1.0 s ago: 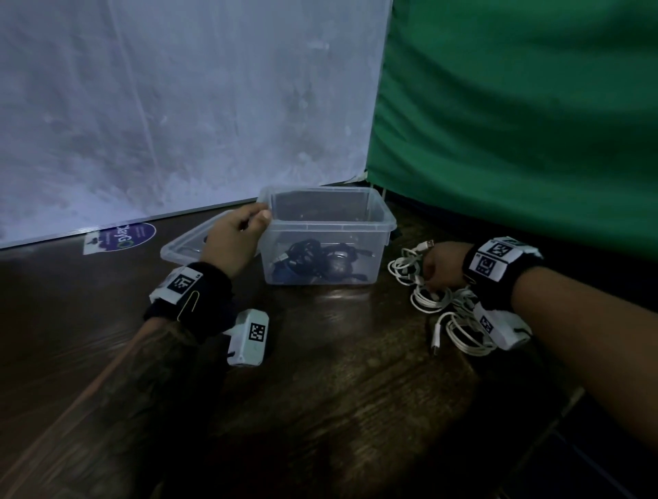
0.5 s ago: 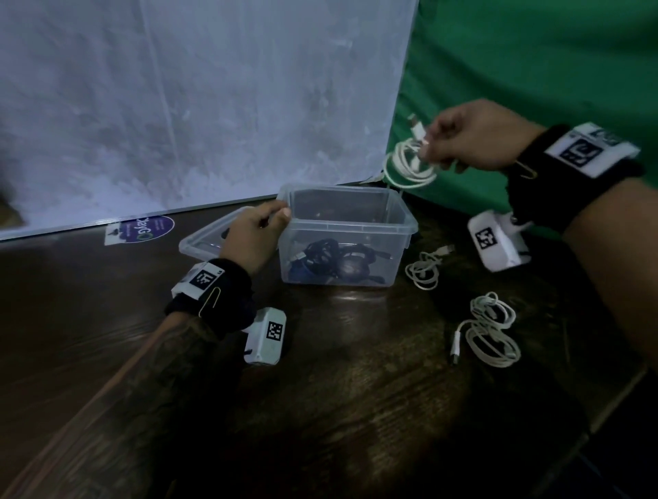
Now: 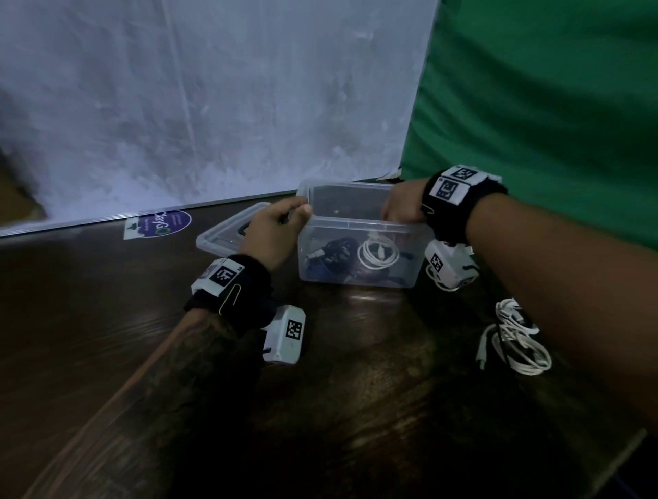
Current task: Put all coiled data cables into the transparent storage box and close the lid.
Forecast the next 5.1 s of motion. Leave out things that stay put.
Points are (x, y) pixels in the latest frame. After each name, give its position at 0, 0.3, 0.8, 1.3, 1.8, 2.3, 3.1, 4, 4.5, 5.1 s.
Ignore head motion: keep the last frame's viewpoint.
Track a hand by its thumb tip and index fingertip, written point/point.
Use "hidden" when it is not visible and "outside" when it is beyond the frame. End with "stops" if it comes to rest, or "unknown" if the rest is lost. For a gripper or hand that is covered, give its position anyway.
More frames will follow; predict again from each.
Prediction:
loosely coiled white cable: (438, 279) (438, 279) (445, 272) (456, 143) (325, 234) (337, 235) stops
small coiled white cable: (515, 316) (515, 316) (515, 316) (515, 316) (515, 316) (515, 316) (492, 207) (317, 241) stops
large coiled white cable: (519, 352) (519, 352) (519, 352) (519, 352) (519, 352) (519, 352) (519, 352) (519, 352) (520, 351) (390, 166)
right hand: (388, 220)/(385, 217) (434, 179)/(431, 183) (442, 267)/(453, 262) (468, 136)/(472, 149) (323, 207)/(338, 217) (440, 221)/(447, 227) (500, 201)/(507, 205) (382, 205)/(387, 213) (506, 342)/(487, 330) (397, 163)/(407, 149)

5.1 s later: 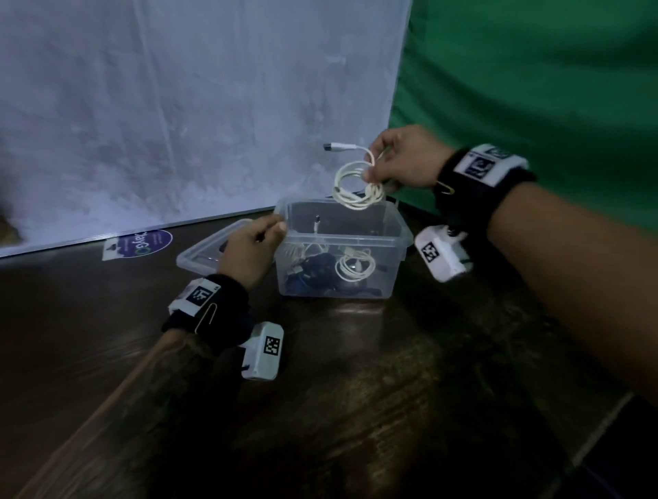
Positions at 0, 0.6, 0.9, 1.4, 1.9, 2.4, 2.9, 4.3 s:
large coiled white cable: (358, 184) (326, 252) (321, 253) stops
clear lid with black handle: (217, 248) (217, 248) (217, 248) (233, 249) (224, 241) (315, 123) (367, 196) (356, 206)
left hand: (281, 224)/(285, 218) (281, 223)/(280, 215) (241, 226)/(240, 233) (246, 283)/(229, 269) (231, 271)/(214, 267) (244, 200)/(232, 183) (288, 233)/(283, 219) (314, 212)/(291, 211)
right hand: (365, 181)/(373, 168) (337, 231)/(340, 231) (331, 216)/(334, 217) (305, 228)/(336, 242) (308, 229)/(341, 238) (379, 128)/(371, 149) (406, 216)/(406, 222) (381, 217)/(382, 217)

